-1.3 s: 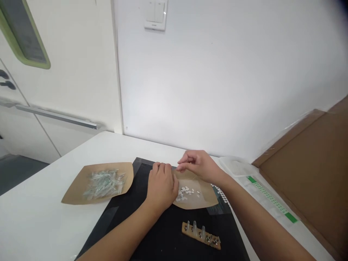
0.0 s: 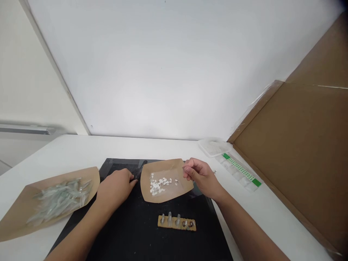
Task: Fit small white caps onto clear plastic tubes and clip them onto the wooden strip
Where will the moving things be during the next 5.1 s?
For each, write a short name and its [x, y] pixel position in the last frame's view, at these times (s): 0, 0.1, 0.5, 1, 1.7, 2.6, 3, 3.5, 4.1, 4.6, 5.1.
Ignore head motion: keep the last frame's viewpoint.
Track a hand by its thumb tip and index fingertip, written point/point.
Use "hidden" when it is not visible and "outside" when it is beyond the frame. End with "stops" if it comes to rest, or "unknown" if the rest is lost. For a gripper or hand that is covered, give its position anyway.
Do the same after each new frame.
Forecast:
black nail file: [138, 173] [137, 173] [134, 165] [161, 174] [161, 177] [160, 178] [159, 179] [160, 177] [163, 168] [161, 177] [162, 178]
clear plastic nail tip: [183, 168] [182, 171] [181, 169] [173, 176] [168, 170] [165, 176] [162, 179] [165, 177] [177, 170] [170, 172] [171, 174]
left hand: [135, 180]/[131, 188] [133, 180]/[130, 185] [125, 170]/[124, 173] [160, 180]/[165, 172] [161, 181]/[166, 183] [160, 179]/[166, 182] [160, 180]/[166, 180] [159, 180]/[165, 178] [157, 177]/[165, 168] [162, 183]/[167, 171] [162, 182]/[167, 172]
right hand: [184, 166]/[186, 173] [183, 168]/[186, 175] [182, 166]/[186, 173] [176, 174]/[178, 179] [170, 172]/[174, 180] [168, 173]/[174, 182] [168, 173]/[173, 182] [168, 174]/[172, 181] [178, 169]/[180, 172] [174, 173]/[172, 169] [175, 172]/[176, 179]

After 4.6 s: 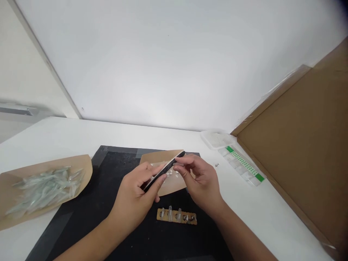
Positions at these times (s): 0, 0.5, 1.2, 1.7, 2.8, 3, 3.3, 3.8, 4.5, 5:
clear plastic nail tip: [173, 166] [175, 167] [175, 163] [168, 169] [171, 164] [185, 157] [187, 159] [185, 158] [175, 165] [175, 162]
left hand: [165, 177]/[170, 164] [165, 176]/[171, 165] [165, 178]/[173, 172] [163, 176]/[171, 169] [163, 176]/[169, 164] [164, 177]/[170, 165] stops
right hand: [178, 167]/[176, 162] [180, 165]/[180, 173] [178, 161]/[181, 169] [173, 163]/[177, 173] [175, 161]/[179, 169] [186, 156]/[189, 166] [189, 158]/[189, 167] [187, 158]/[185, 168] [180, 162]/[182, 170] [179, 161]/[183, 171]

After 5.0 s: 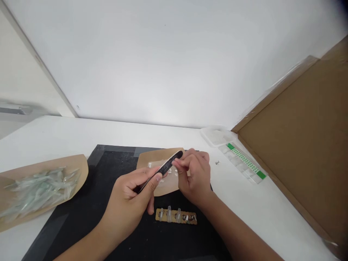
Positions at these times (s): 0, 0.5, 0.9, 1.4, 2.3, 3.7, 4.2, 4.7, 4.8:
black nail file: [161, 172] [161, 171] [162, 173] [127, 155] [127, 171] stops
clear plastic nail tip: [173, 162] [174, 158] [180, 160] [189, 161] [170, 181] [167, 179] [180, 167] [182, 167] [178, 171]
left hand: [162, 177]/[168, 168] [162, 176]/[167, 168] [161, 176]/[166, 167] [129, 156]/[132, 151] [165, 183]/[170, 180] [154, 175]/[157, 176] [149, 168]/[153, 172] [158, 175]/[157, 185] [161, 178]/[161, 185]
right hand: [177, 161]/[182, 171] [177, 158]/[182, 168] [183, 159]/[184, 165] [193, 159]/[189, 166] [170, 180]/[173, 180] [169, 175]/[172, 179] [180, 166]/[183, 168] [182, 167]/[185, 171] [179, 171]/[182, 174]

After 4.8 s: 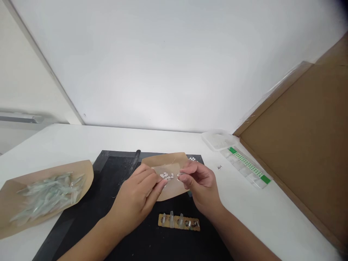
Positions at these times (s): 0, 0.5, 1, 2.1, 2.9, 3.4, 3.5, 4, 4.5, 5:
clear plastic nail tip: [179, 175] [171, 184] [170, 180] [174, 187] [173, 190] [174, 189] [174, 189] [173, 187] [173, 188] [175, 194]
left hand: [162, 181]/[163, 188] [162, 186]/[170, 184] [157, 178]/[163, 176] [170, 188]/[174, 185] [171, 190]/[173, 187] [172, 190]/[173, 188] [171, 189]/[172, 188] [170, 186]/[171, 187] [171, 187]/[170, 191] [171, 189]/[172, 193]
right hand: [179, 175]/[183, 177] [170, 185]/[174, 185] [170, 180]/[176, 183] [180, 187]/[179, 194] [167, 195]/[175, 187] [169, 194]/[173, 184] [169, 194]/[173, 184] [168, 193]/[173, 182] [169, 198]/[172, 183] [170, 212]/[178, 187]

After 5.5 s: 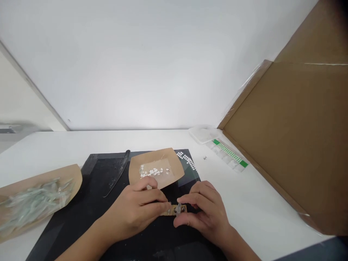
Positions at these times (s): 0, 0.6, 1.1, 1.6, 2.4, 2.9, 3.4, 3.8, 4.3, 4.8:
left hand: [161, 207]/[173, 209] [160, 199]/[170, 203] [162, 206]/[173, 205] [168, 212]/[174, 208] [172, 212]/[179, 210] [174, 218]/[182, 211] [178, 216]/[181, 209] [179, 212]/[180, 208] stops
right hand: [174, 225]/[181, 200] [175, 220]/[182, 200] [173, 221]/[180, 202] [173, 215]/[181, 204] [174, 213]/[179, 203] [178, 213]/[183, 196] [188, 197]/[191, 180] [185, 201]/[187, 182] [184, 201]/[185, 184] [184, 199]/[185, 185]

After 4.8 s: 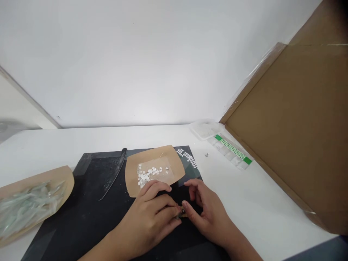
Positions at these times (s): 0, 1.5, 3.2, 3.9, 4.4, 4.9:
clear plastic nail tip: hidden hidden hidden hidden [5, 205] [47, 159]
left hand: [180, 216]/[181, 213] [143, 167]/[139, 155] unknown
right hand: [185, 201]/[186, 186] [34, 205]/[49, 195] [40, 181]/[29, 185] [15, 197]/outside [13, 204]/[13, 201] [48, 160]/[42, 152]

